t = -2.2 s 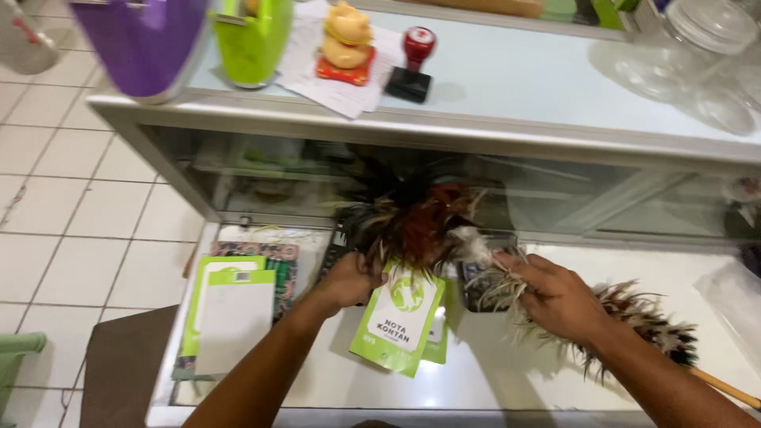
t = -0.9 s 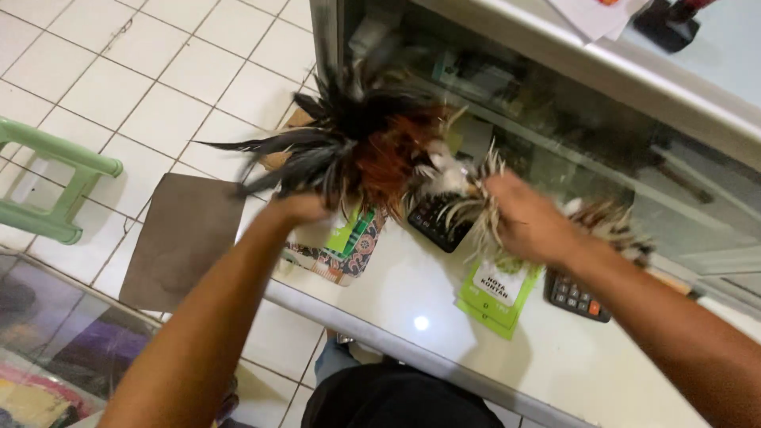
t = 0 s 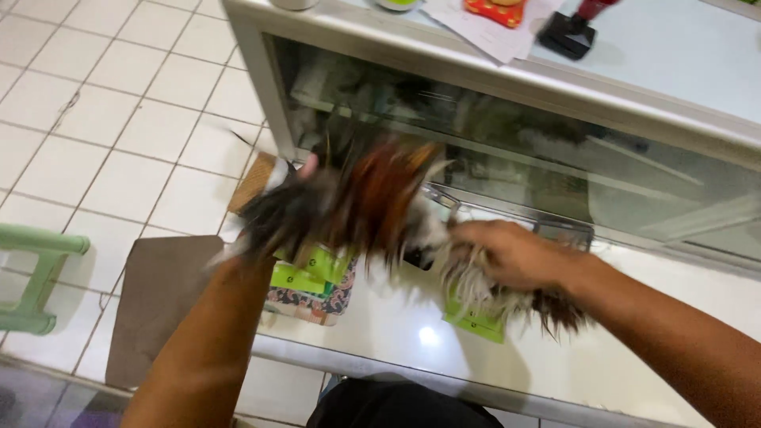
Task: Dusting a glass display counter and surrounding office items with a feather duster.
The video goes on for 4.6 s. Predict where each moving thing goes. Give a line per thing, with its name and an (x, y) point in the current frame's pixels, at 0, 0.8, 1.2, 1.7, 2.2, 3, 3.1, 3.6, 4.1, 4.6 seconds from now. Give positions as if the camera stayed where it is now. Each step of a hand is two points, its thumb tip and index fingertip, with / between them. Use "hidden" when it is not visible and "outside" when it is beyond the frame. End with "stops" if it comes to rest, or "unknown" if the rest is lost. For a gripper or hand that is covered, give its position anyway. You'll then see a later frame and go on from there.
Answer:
feather duster: (440, 244) (487, 261) (517, 248) (523, 286) (552, 283) (603, 291) (595, 294) (524, 253) (445, 238) (436, 288)
green Nota Kontan receipt book: (321, 244) (365, 214) (372, 233) (434, 214) (461, 238) (493, 296) stops
green Nota Kontan receipt book: (297, 271) (297, 271) (297, 271) (297, 271) (297, 271) (297, 271) (297, 271) (312, 249) (295, 246) (324, 205)
left hand: (304, 179)/(323, 180) (351, 186)/(362, 182) (379, 183)/(396, 191) (417, 177)/(435, 199) (427, 212)/(446, 226) (456, 254)/(449, 245) (447, 238)/(444, 231) (308, 246)/(262, 219) (302, 210)/(300, 206) (325, 202)/(352, 210)
right hand: (475, 260)/(447, 244) (506, 274)/(488, 269) (520, 256)/(506, 249) (556, 304)/(502, 268) (588, 299)/(556, 268) (617, 311)/(594, 275) (613, 315)/(573, 280) (516, 250)/(518, 264) (447, 261)/(441, 256) (477, 301)/(432, 268)

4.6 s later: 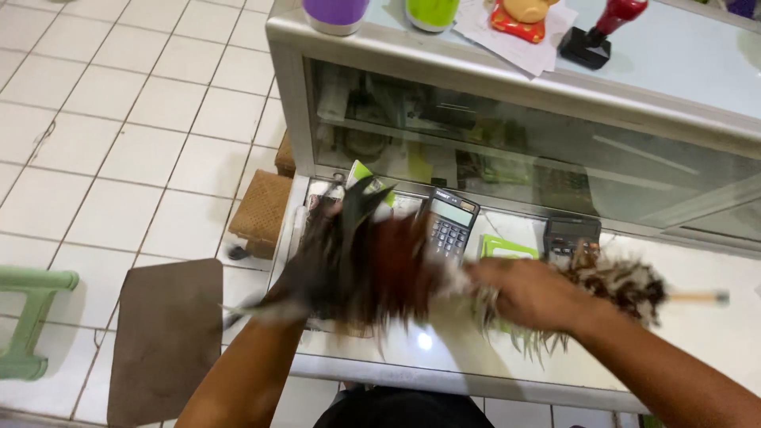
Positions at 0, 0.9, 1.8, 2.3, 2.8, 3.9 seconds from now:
feather duster: (464, 283) (538, 263) (600, 330) (645, 327) (569, 265) (580, 287)
green Nota Kontan receipt book: (363, 208) (410, 240) (514, 255) (510, 290) (512, 303) (512, 303)
green plaid notebook: (358, 264) (358, 264) (358, 264) (358, 264) (351, 256) (431, 266)
left hand: (347, 208)/(370, 215) (400, 217)/(406, 214) (468, 251)/(471, 245) (485, 276)/(485, 259) (364, 240)/(348, 217) (409, 214)/(430, 225)
right hand: (505, 292)/(459, 264) (536, 275)/(532, 286) (586, 333)/(579, 321) (636, 324)/(618, 308) (568, 265)/(557, 260) (565, 289)/(550, 257)

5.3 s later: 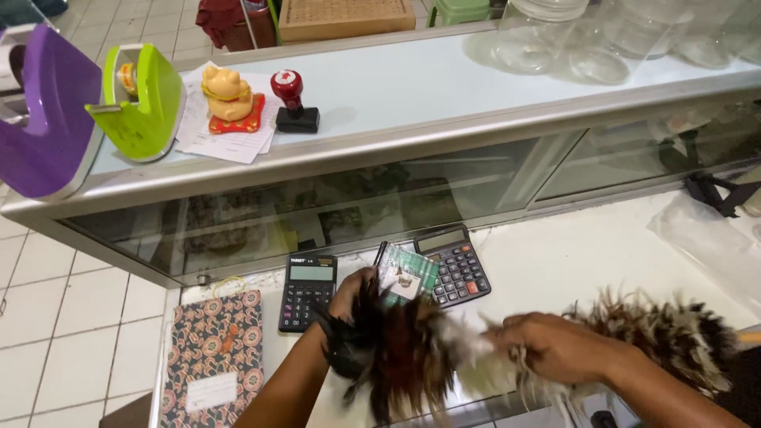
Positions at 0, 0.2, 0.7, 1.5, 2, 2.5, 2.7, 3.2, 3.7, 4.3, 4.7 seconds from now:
feather duster: (511, 347) (549, 306) (515, 300) (505, 319) (528, 310) (484, 286) (492, 295) (489, 295) (497, 298) stops
green Nota Kontan receipt book: (404, 339) (404, 339) (404, 339) (404, 339) (404, 339) (404, 339) (404, 339) (404, 339) (388, 374) (236, 410) (188, 409)
green plaid notebook: (402, 283) (402, 324) (416, 265) (393, 282) (376, 294) (404, 310) (404, 309) (400, 307) (377, 334) (220, 370) (174, 379)
left hand: (372, 276)/(378, 283) (377, 272)/(392, 277) (398, 283)/(395, 275) (365, 276)/(384, 272) (344, 266)/(371, 277) (405, 304)/(363, 300) (408, 306)/(357, 302) (409, 305)/(363, 301) (393, 327)/(354, 299) (250, 340)/(221, 312) (211, 343)/(173, 317)
right hand: (516, 364)/(481, 347) (557, 314)/(509, 279) (551, 305)/(499, 293) (508, 333)/(495, 339) (514, 317)/(484, 297) (477, 304)/(464, 260) (478, 305)/(467, 266) (470, 308)/(467, 266) (443, 300)/(444, 257) (271, 347)/(283, 298) (232, 356)/(248, 298)

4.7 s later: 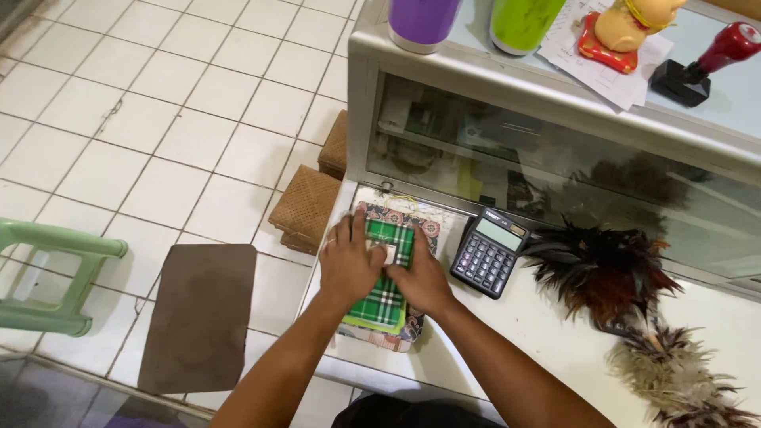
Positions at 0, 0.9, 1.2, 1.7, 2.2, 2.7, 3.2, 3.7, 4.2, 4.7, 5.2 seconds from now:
feather duster: (642, 335) (642, 335) (642, 335) (632, 351) (573, 319) (634, 307) (646, 347) (620, 317) (698, 364) (704, 403) (715, 394)
green Nota Kontan receipt book: (376, 303) (379, 297) (395, 302) (385, 296) stops
black calculator: (489, 252) (489, 252) (489, 252) (485, 244) (492, 249) (500, 253) (552, 252) (526, 256) (503, 246) (504, 263) (504, 263)
calculator with orange keys: (648, 299) (648, 299) (648, 299) (648, 299) (648, 299) (648, 299) (648, 299) (648, 299) (648, 299) (618, 279) (586, 268)
left hand: (380, 248)/(356, 208) (381, 243)/(355, 205) (433, 257)/(431, 219) (503, 285)/(480, 220) (489, 262)/(490, 247) (507, 236)/(520, 250) (538, 246)/(548, 259) (552, 263)/(539, 238) (521, 264)/(485, 219) (603, 327)/(603, 322) (605, 319)/(610, 293)
right hand: (391, 269)/(419, 223) (421, 277)/(430, 238) (606, 363)/(609, 344) (652, 401)/(669, 367) (636, 354)/(630, 328) (686, 332)/(658, 300) (689, 354)/(664, 334) (643, 348)/(643, 316) (712, 397)/(727, 368) (713, 423)/(705, 391) (738, 413)/(725, 398)

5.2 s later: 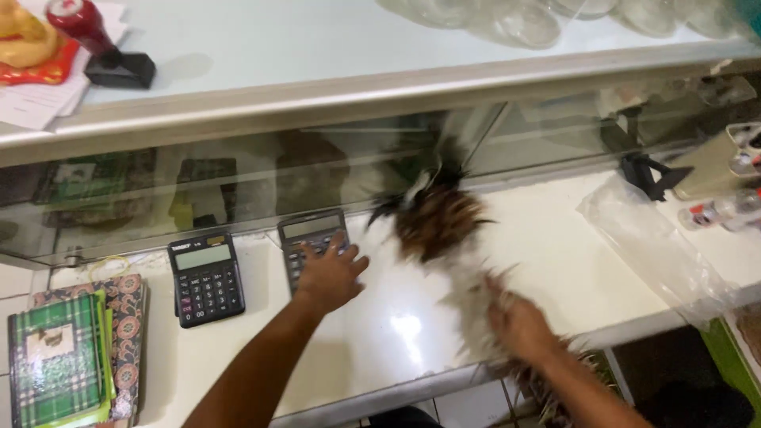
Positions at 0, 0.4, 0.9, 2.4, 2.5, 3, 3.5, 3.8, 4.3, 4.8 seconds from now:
feather duster: (482, 297) (475, 303) (496, 218) (283, 202) (281, 229) (217, 260) (164, 226) (194, 249) (152, 234) (239, 206)
calculator with orange keys: (316, 250) (274, 270) (272, 277) (272, 290) stops
left hand: (362, 285)/(365, 256) (314, 313)/(309, 284) (293, 293)/(288, 260) (63, 356)/(51, 340) (39, 362)/(27, 337) outside outside outside outside (29, 294)/(17, 279)
right hand: (490, 309)/(488, 298) (481, 311)/(454, 274) (518, 221)/(467, 199) (334, 232)/(270, 189) (323, 234)/(252, 213) (254, 261)/(190, 253) (225, 243)/(134, 226) (221, 251)/(141, 249) (208, 251)/(112, 228) (296, 220)/(224, 196)

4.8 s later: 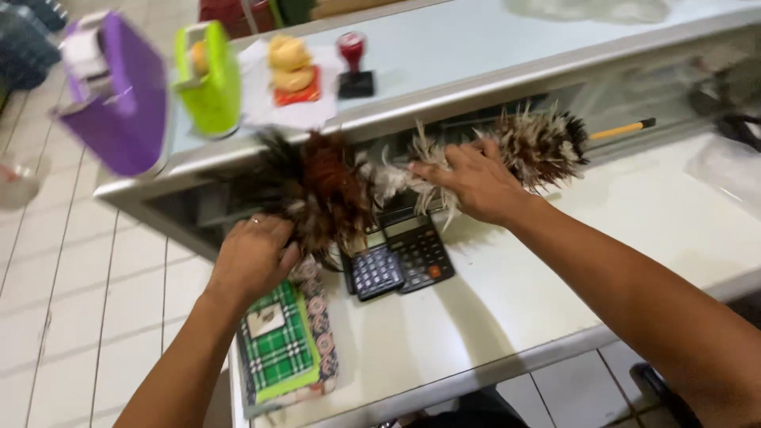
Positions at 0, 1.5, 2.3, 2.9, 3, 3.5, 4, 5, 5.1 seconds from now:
feather duster: (422, 176) (651, 119) (705, 111) (698, 103) (723, 116) (735, 118) (757, 94) outside outside
left hand: (292, 251)/(283, 242) (461, 152)/(464, 95) (487, 128)/(479, 83) (579, 134)/(570, 68) (562, 132)/(569, 64) (524, 123)/(564, 66) (526, 141)/(554, 71) (540, 153)/(554, 72) (542, 151)/(557, 71)
right hand: (465, 182)/(412, 170) (673, 129)/(633, 121) (746, 127)/(694, 111) (733, 114)/(692, 101) (733, 121)/(691, 107) (751, 119)/(709, 118) outside/(736, 93) outside outside

